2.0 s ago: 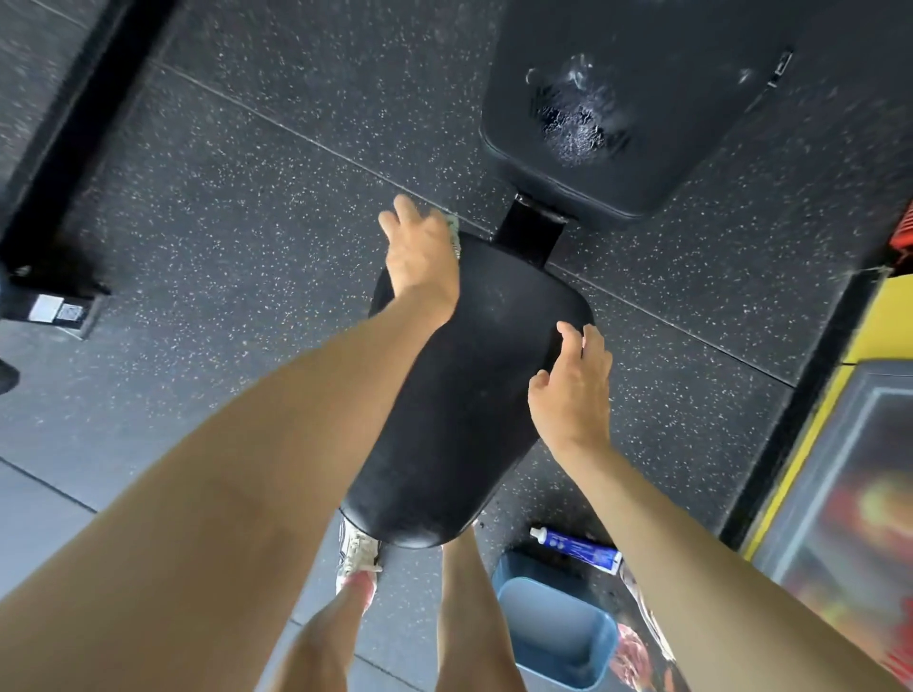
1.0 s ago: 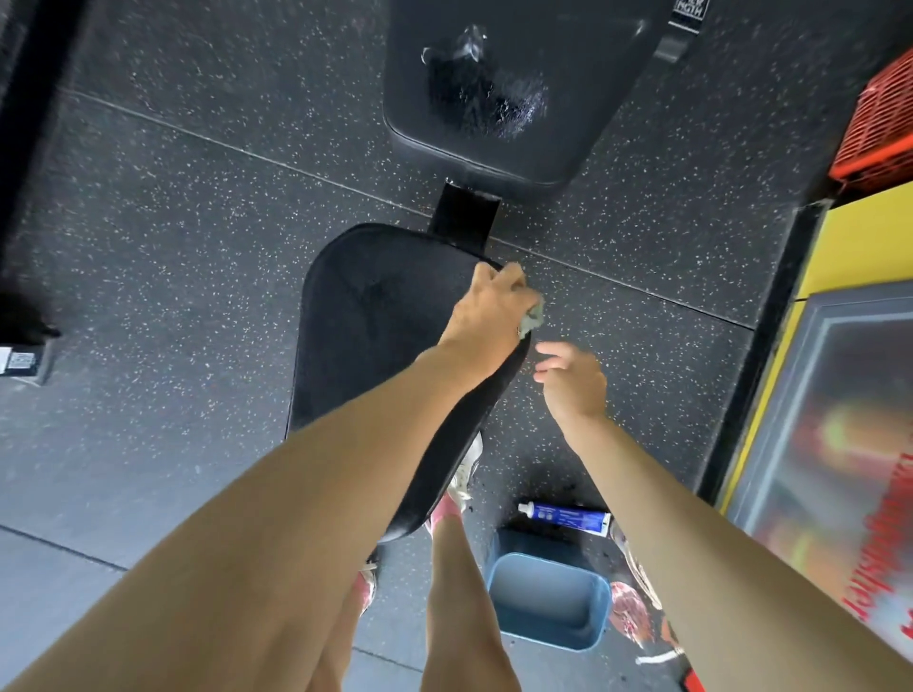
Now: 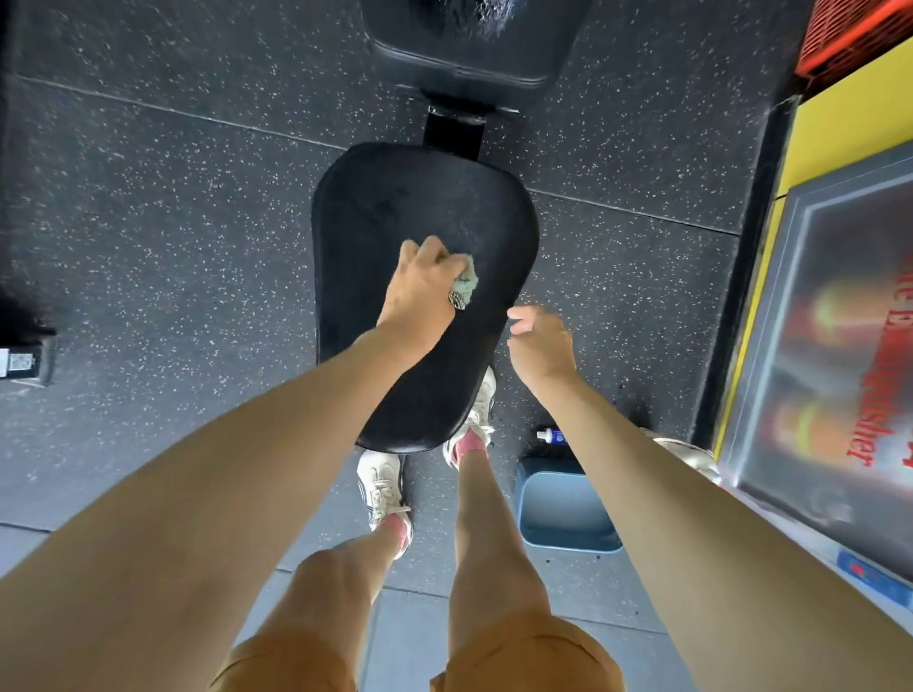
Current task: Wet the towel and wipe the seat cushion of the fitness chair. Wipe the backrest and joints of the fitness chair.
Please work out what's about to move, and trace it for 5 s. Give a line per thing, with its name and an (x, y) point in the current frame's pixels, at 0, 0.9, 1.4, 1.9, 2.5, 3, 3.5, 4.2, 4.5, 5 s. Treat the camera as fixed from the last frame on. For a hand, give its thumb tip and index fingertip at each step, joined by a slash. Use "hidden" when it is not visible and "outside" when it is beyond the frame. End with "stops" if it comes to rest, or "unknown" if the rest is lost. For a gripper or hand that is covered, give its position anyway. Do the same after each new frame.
small green cleaning cloth: (462, 281) (373, 353) (395, 450) (422, 426) (500, 385) (588, 341) (600, 294) (550, 255) (545, 274) (556, 260)
left hand: (429, 288)/(460, 266) (334, 369)/(371, 342) (367, 460)/(399, 435) (422, 441)/(418, 408) (502, 359)/(507, 363) (570, 343)/(587, 321) (539, 271)/(547, 250) (499, 220)/(516, 190) (503, 236)/(518, 207) (510, 225)/(524, 193)
right hand: (530, 341)/(513, 310) (480, 415)/(474, 395) (470, 438)/(465, 424) (470, 427)/(472, 405) (514, 402)/(524, 364) (589, 356)/(604, 330) (588, 292)/(593, 299) (552, 280)/(545, 248) (552, 299)/(539, 262) (555, 285)/(548, 257)

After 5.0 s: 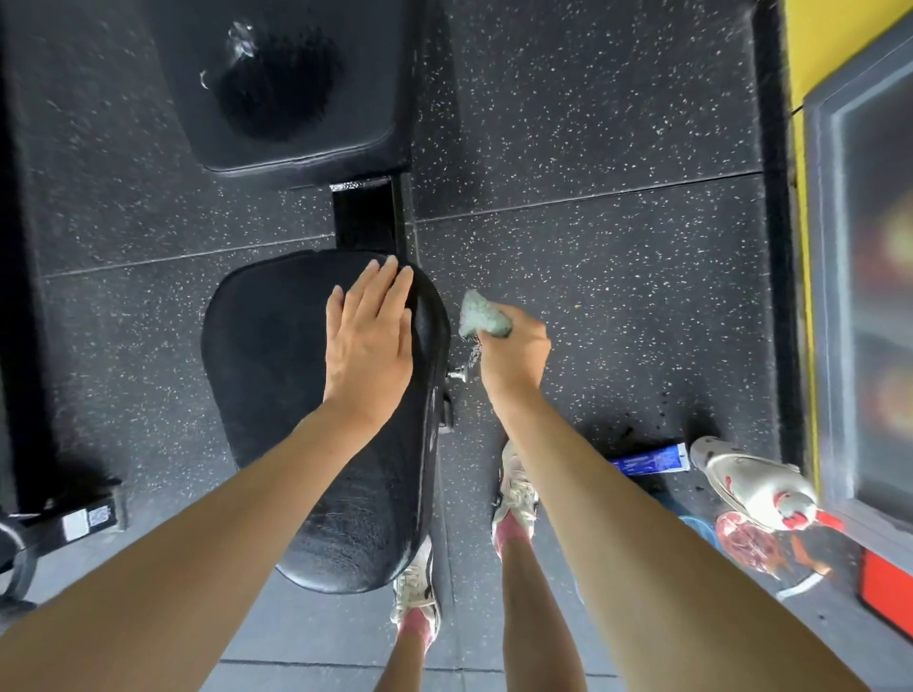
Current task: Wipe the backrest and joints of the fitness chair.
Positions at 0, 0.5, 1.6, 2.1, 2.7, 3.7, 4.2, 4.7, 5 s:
small green cleaning cloth: (482, 317) (460, 331) (473, 377) (451, 421) (446, 536) (380, 562) (291, 524) (178, 471) (161, 430)
left hand: (395, 311)/(402, 268) (386, 329)/(410, 276) (392, 371)/(392, 313) (381, 385)/(376, 329) (372, 434)/(377, 387) (354, 634)/(358, 543) (292, 538)/(295, 499) (126, 449)/(218, 454) (154, 438)/(180, 418)
right hand: (491, 346)/(472, 316) (482, 361)/(456, 326) (485, 402)/(475, 373) (472, 447)/(449, 416) (473, 532)/(441, 524) (364, 594)/(382, 531) (300, 534)/(300, 499) (222, 500)/(175, 492) (205, 484)/(155, 465)

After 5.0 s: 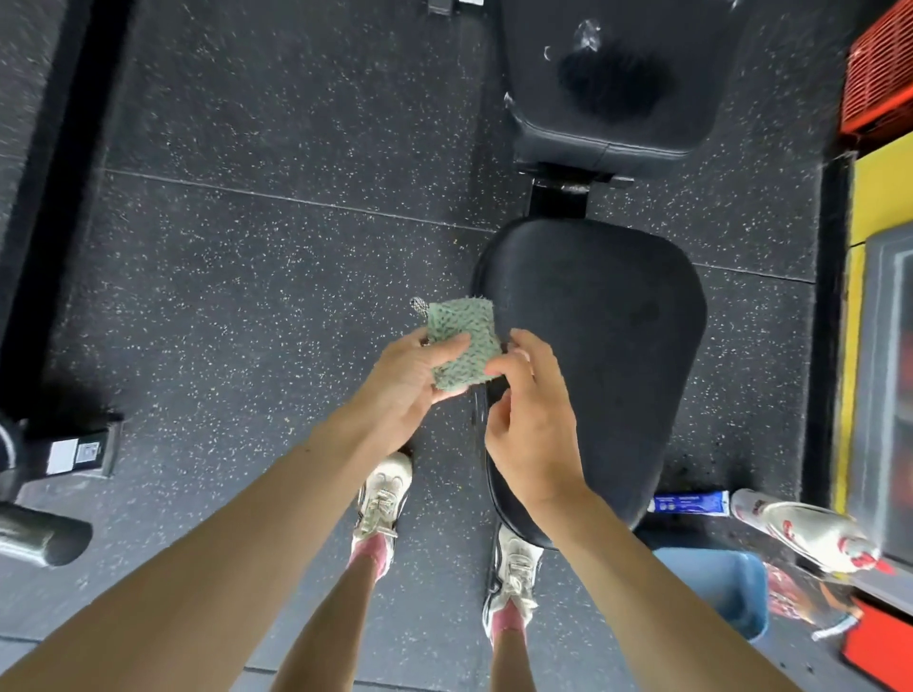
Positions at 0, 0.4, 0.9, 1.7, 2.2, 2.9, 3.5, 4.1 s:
small green cleaning cloth: (462, 340) (448, 295) (465, 290) (504, 225) (495, 230) (468, 373) (468, 349) (472, 436)
left hand: (471, 344)/(472, 334) (432, 311)/(430, 314) (448, 321)/(456, 290) (479, 236)/(504, 215) (473, 243)/(499, 217) (441, 394)/(466, 373) (438, 372)/(464, 345) (440, 447)/(472, 423)
right hand: (512, 402)/(492, 367) (514, 343)/(527, 269) (505, 316)/(533, 215) (505, 323)/(535, 227) (506, 323)/(535, 231) (508, 321)/(540, 228) (516, 391)/(520, 343) (524, 417)/(520, 371)

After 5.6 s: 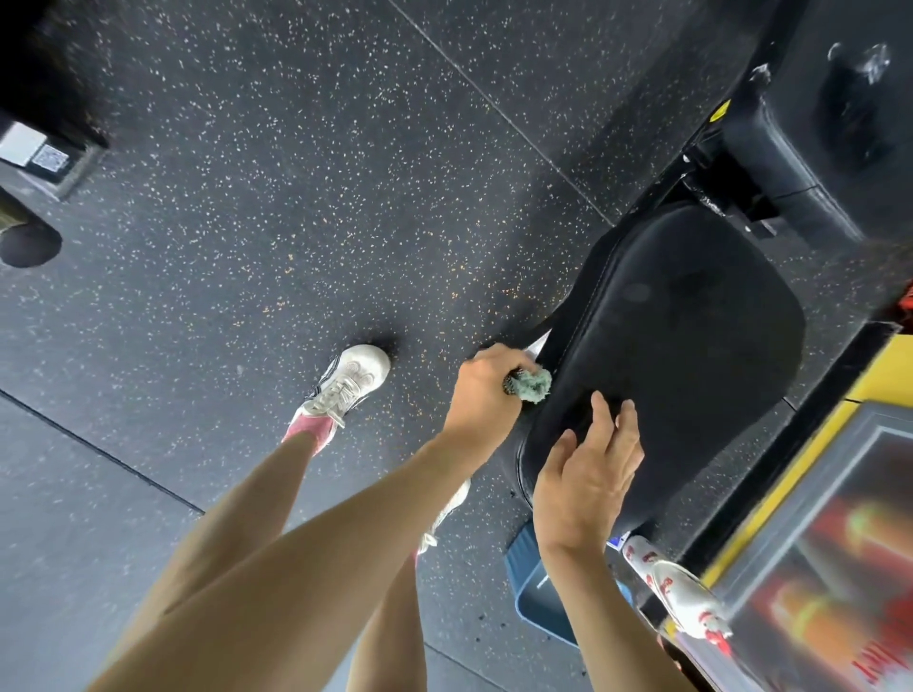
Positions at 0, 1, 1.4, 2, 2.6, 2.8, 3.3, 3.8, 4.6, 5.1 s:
small green cleaning cloth: (528, 384) (498, 453) (497, 469) (507, 405) (514, 447) (505, 503) (499, 505) (500, 469) (482, 456) (528, 514)
left hand: (488, 396)/(530, 374) (465, 474)/(495, 440) (467, 493)/(495, 464) (483, 429)/(504, 400) (489, 482)/(507, 443) (474, 516)/(496, 490) (493, 532)/(495, 502) (485, 503)/(486, 474) (474, 487)/(485, 458) (529, 544)/(525, 522)
right hand: (569, 439)/(595, 399) (563, 457)/(576, 417) (562, 447)/(572, 413) (574, 452)/(579, 418) (586, 479)/(591, 437) (583, 492)/(589, 446) (598, 511)/(606, 466) (608, 529)/(599, 486) (611, 523)/(599, 470) (628, 537)/(617, 490)

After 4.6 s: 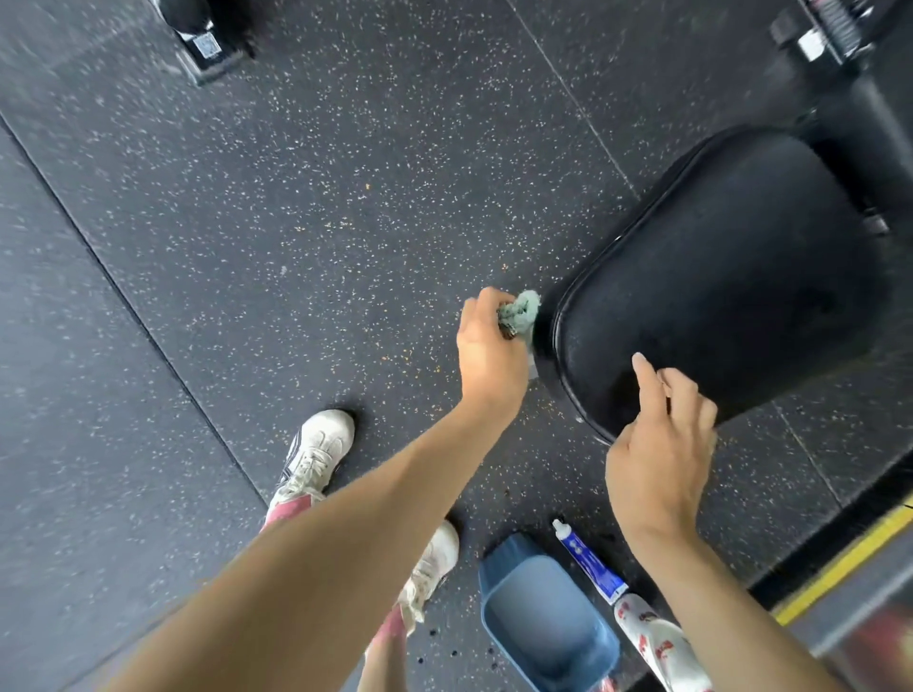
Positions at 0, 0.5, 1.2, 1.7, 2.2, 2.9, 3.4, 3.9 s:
small green cleaning cloth: (519, 314) (550, 398) (569, 421) (528, 291) (594, 259) (593, 260) (607, 254) (637, 228)
left hand: (500, 349)/(521, 318) (541, 441)/(546, 400) (551, 461)/(558, 424) (523, 296)/(523, 278) (554, 259)/(603, 239) (548, 258)/(595, 245) (565, 256)/(615, 235) (605, 222)/(646, 214)
right hand: (641, 437)/(642, 363) (657, 464)/(657, 395) (672, 490)/(674, 419) (653, 381)/(688, 339) (592, 284)/(677, 215) (595, 284)/(679, 215) (598, 285)/(713, 218) (593, 282)/(713, 223)

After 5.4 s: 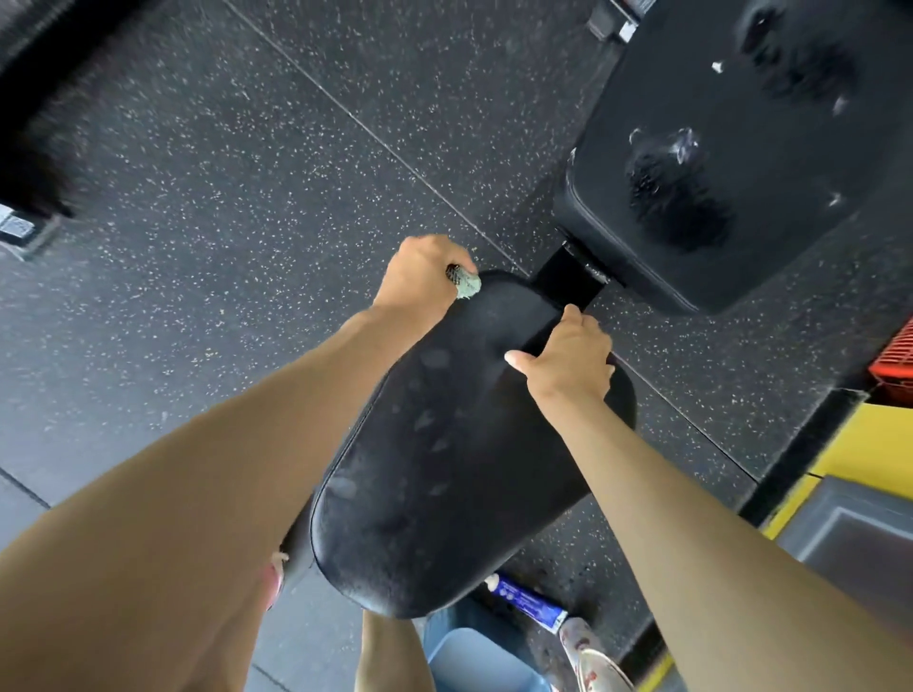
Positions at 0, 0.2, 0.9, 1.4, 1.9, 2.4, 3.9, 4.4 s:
small green cleaning cloth: (464, 281) (448, 287) (493, 267) (475, 268) (429, 280) (408, 304) (571, 307) (570, 308)
left hand: (417, 279)/(464, 270) (407, 281)/(456, 272) (471, 260)/(513, 266) (448, 261)/(492, 263) (404, 280)/(449, 277) (375, 308)/(419, 303) (550, 284)/(587, 317) (556, 287)/(589, 319)
right hand: (511, 348)/(573, 303) (510, 349)/(572, 302) (511, 304)/(549, 304) (508, 302)/(537, 299) (508, 296)/(536, 294) (509, 294)/(536, 294) (593, 351)/(604, 360) (591, 353)/(603, 351)

